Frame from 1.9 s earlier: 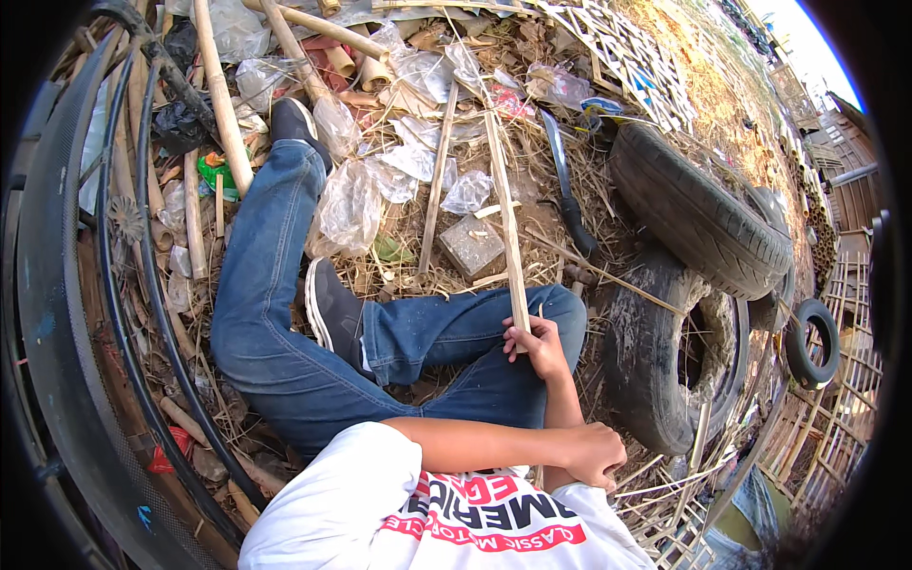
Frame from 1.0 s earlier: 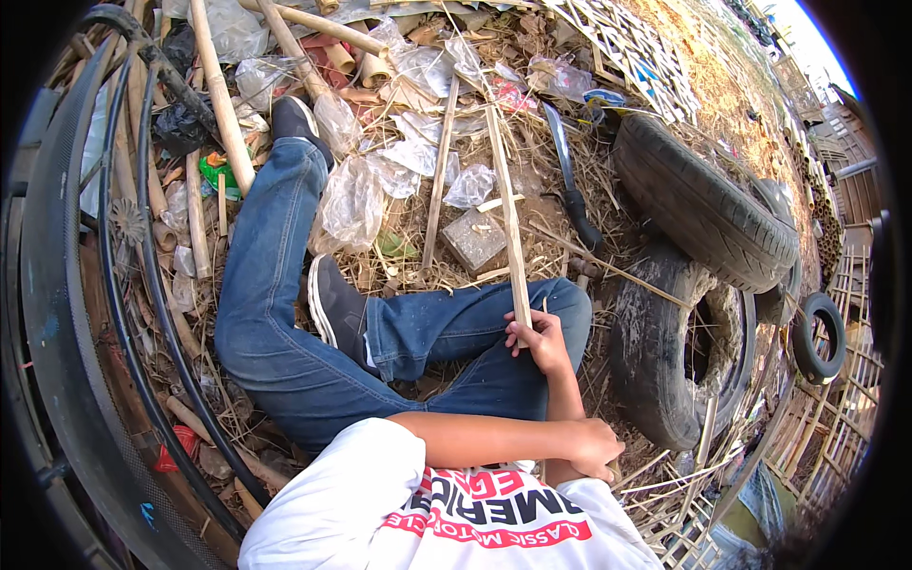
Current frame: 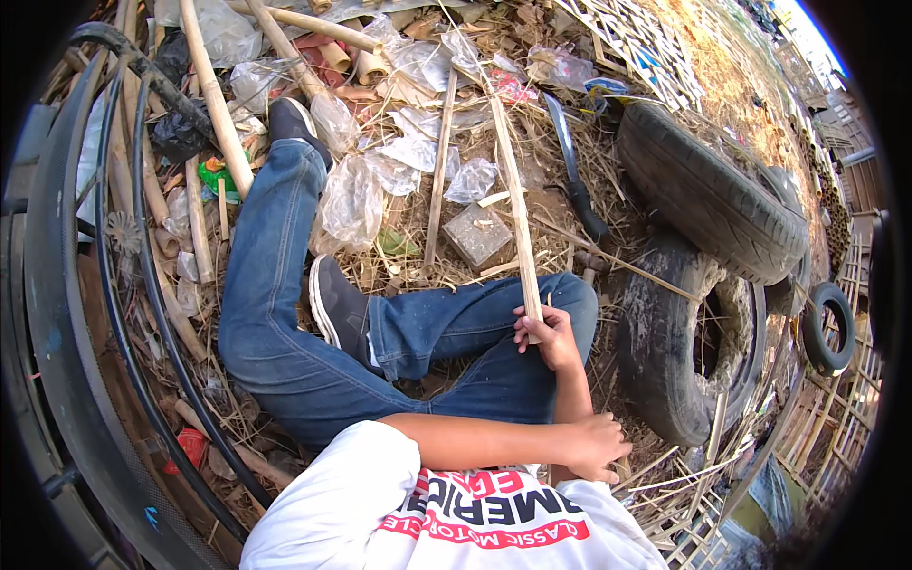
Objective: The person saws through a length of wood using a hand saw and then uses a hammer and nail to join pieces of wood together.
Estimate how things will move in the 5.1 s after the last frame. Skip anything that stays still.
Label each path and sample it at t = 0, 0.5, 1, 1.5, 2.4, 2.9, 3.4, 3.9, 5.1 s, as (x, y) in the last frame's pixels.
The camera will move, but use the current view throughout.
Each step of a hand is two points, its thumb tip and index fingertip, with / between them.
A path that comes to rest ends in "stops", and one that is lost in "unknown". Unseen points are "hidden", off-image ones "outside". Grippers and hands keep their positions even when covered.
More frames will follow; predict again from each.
wide bamboo slat: (519, 225) (517, 224) (512, 217) (513, 215) (519, 245) (494, 289) (526, 282) (536, 264) (527, 269)
narrow bamboo slat: (440, 167) (440, 167) (441, 156) (442, 170) (412, 188) (404, 187) (397, 181) (413, 187) (423, 186)
small crumpled clear plastic wrapper: (472, 181) (472, 181) (472, 181) (472, 181) (472, 181) (472, 181) (472, 181) (484, 164) (489, 159)
left hand: (622, 472)/(617, 450) (625, 457)/(615, 444) (436, 240)/(422, 231) (439, 245)/(430, 246) (403, 258)/(400, 249) (376, 243)/(386, 251) (369, 245)/(375, 248) (399, 257)/(401, 264) (402, 252)/(409, 261)
right hand: (524, 320)/(517, 313) (522, 320)/(515, 314) (517, 329)/(511, 322) (521, 330)/(514, 323) (563, 384)/(556, 372) (564, 406)/(552, 399) (586, 417)/(573, 408) (554, 398)/(547, 390) (560, 392)/(549, 390)

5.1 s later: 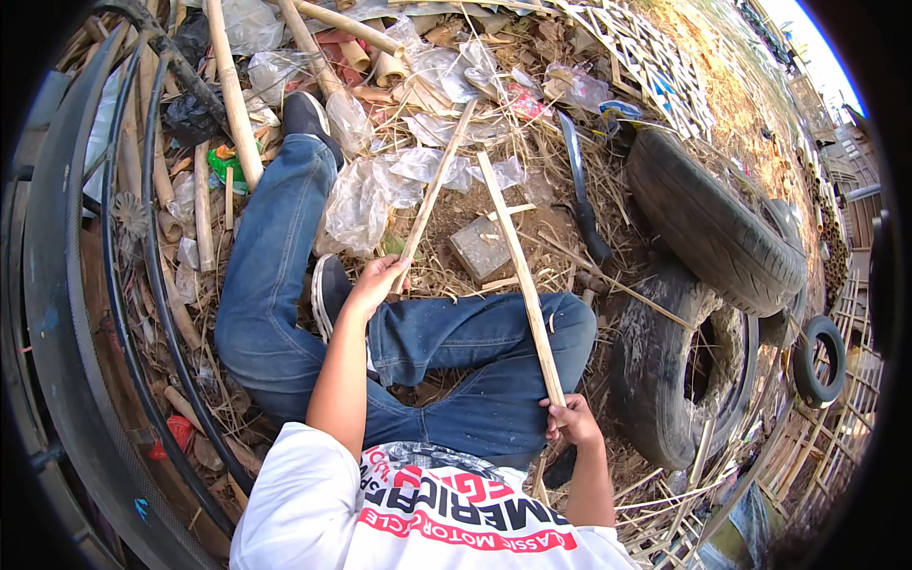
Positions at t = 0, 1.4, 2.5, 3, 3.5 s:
wide bamboo slat: (527, 285) (533, 321) (545, 327) (519, 260) (514, 277)
narrow bamboo slat: (432, 194) (425, 191) (442, 168) (374, 121) (419, 159)
left hand: (405, 258)/(411, 267) (392, 258)/(400, 256) (414, 260)/(422, 254) (365, 208)/(371, 199) (409, 239)/(413, 229)
right hand: (551, 408)/(540, 406) (650, 374)/(653, 369) (493, 314)/(497, 298) (524, 271)/(519, 255) (503, 286)/(505, 269)

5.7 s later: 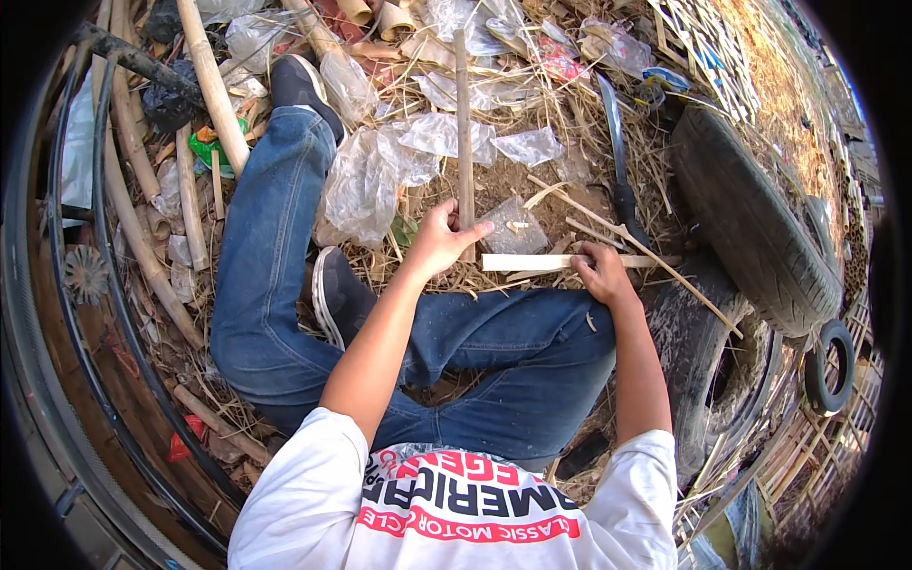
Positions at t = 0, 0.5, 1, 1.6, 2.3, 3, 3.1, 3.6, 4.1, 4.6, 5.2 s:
wide bamboo slat: (577, 262) (564, 251) (569, 250) (585, 243) (588, 248) (593, 244) (591, 241) (594, 241) (594, 239) (593, 239) (602, 240)
narrow bamboo slat: (465, 145) (461, 144) (455, 147) (475, 139) (475, 137) (484, 138) stops
left hand: (489, 227)/(472, 221) (469, 212)/(466, 208) (462, 220)/(458, 212) (496, 219)/(467, 198) (493, 218)/(471, 206) (502, 216)/(477, 203) (498, 215)/(477, 204) (502, 216)/(485, 208) (500, 215)/(479, 205) (494, 211)/(473, 203) (498, 209)/(481, 210)
right hand: (575, 260)/(582, 259) (568, 258)/(564, 243) (564, 252)/(548, 230) (581, 246)/(571, 229) (537, 261)/(532, 240) (545, 254)/(535, 234) (545, 252)/(535, 233) (546, 250)/(536, 231) (544, 250)/(536, 231) (542, 250)/(535, 231) (553, 257)/(557, 230)

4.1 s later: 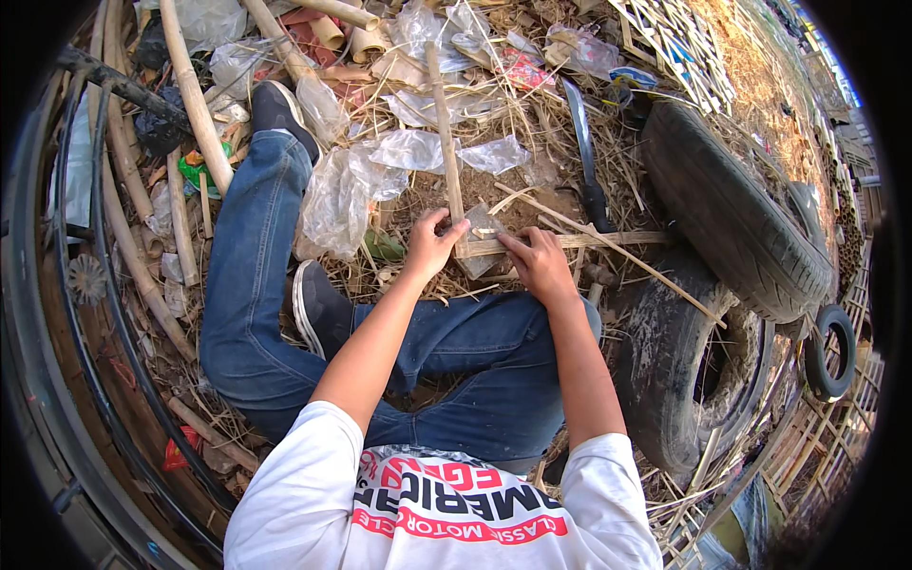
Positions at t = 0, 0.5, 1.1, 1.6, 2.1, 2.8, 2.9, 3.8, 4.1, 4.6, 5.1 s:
left hand: (468, 224)/(449, 216) (463, 220)/(444, 214) (467, 218)/(451, 221) (458, 212)/(446, 215) (451, 208)/(440, 211) (457, 212)/(445, 211) (460, 213)/(448, 212) (470, 223)/(454, 217) (468, 222)/(449, 205) (457, 258)/(457, 243) (462, 257)/(460, 245)
right hand: (513, 255)/(504, 236) (511, 255)/(502, 237) (521, 260)/(522, 233) (565, 431)/(569, 427) (575, 432)/(578, 426) (578, 397)/(582, 396) (584, 395)/(587, 396) (467, 237)/(470, 228) (465, 244)/(467, 237) stops

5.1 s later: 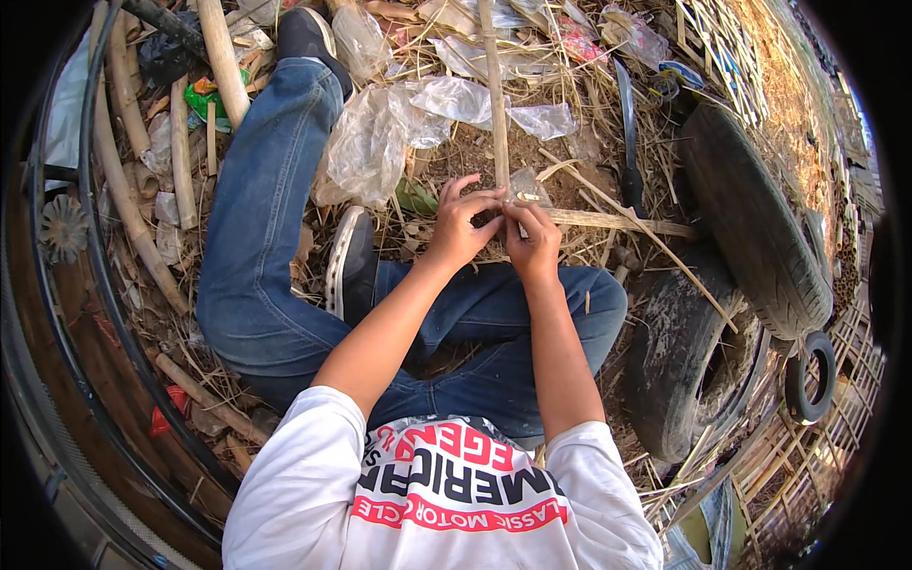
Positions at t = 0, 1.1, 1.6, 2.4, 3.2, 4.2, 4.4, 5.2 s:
narrow bamboo slat: (497, 104) (497, 104) (495, 101) (499, 101) (497, 103) (502, 103) (503, 102) (519, 102)
hammer with pale handle: (618, 279) (618, 279) (618, 279) (640, 352) (542, 270) (555, 278) (554, 278) (568, 276)
left hand: (499, 220)/(499, 207) (503, 210)/(493, 210) (498, 207)/(486, 207) (507, 215)/(500, 209) (506, 219)/(508, 201) (520, 216)/(514, 209) (520, 216)/(517, 210) (535, 209)/(529, 203)
right hand: (510, 214)/(507, 204) (624, 325)/(646, 308) (603, 320)/(607, 315) (641, 353)/(622, 368) (548, 268)/(541, 297) (568, 277)/(555, 303) (565, 277)/(556, 305) (552, 276)/(555, 291)

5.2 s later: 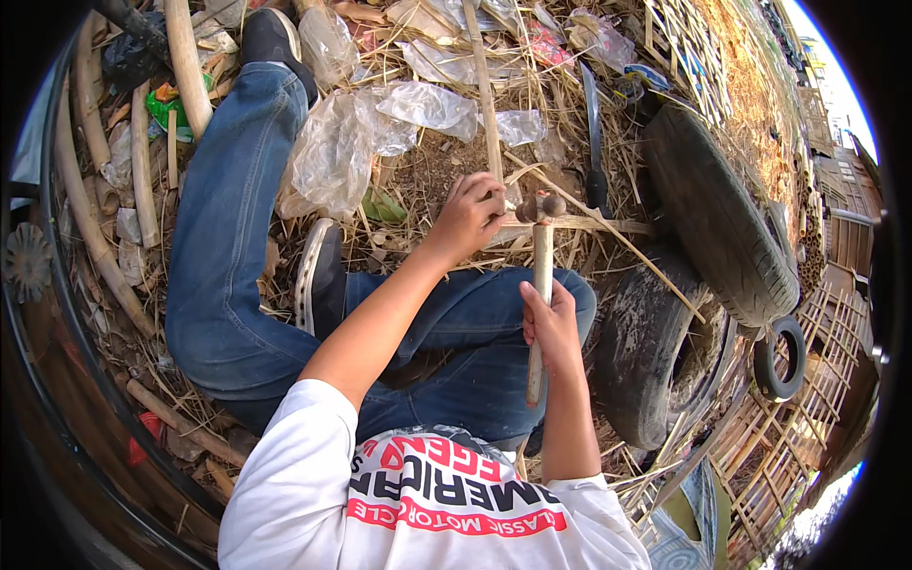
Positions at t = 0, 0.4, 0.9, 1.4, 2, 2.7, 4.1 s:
wide bamboo slat: (579, 222) (573, 222) (588, 218) (588, 219) (586, 218) (586, 215) (599, 220)
narrow bamboo slat: (487, 107) (492, 110) (507, 104) stops
hammer with pale handle: (543, 282) (542, 233) (575, 224) (566, 224) (563, 220) (557, 215) (582, 222)
left hand: (504, 215)/(498, 209) (463, 201)/(456, 212) (490, 198)/(484, 209) (530, 212)/(525, 202) (522, 202)/(523, 189) (500, 199)/(494, 194) (507, 199)/(501, 195)
right hand: (524, 281)/(527, 295) (524, 222)/(532, 224) (555, 211)/(562, 216) (550, 209)/(555, 214) (545, 209)/(550, 213) (540, 208)/(547, 213) (564, 215)/(567, 215)

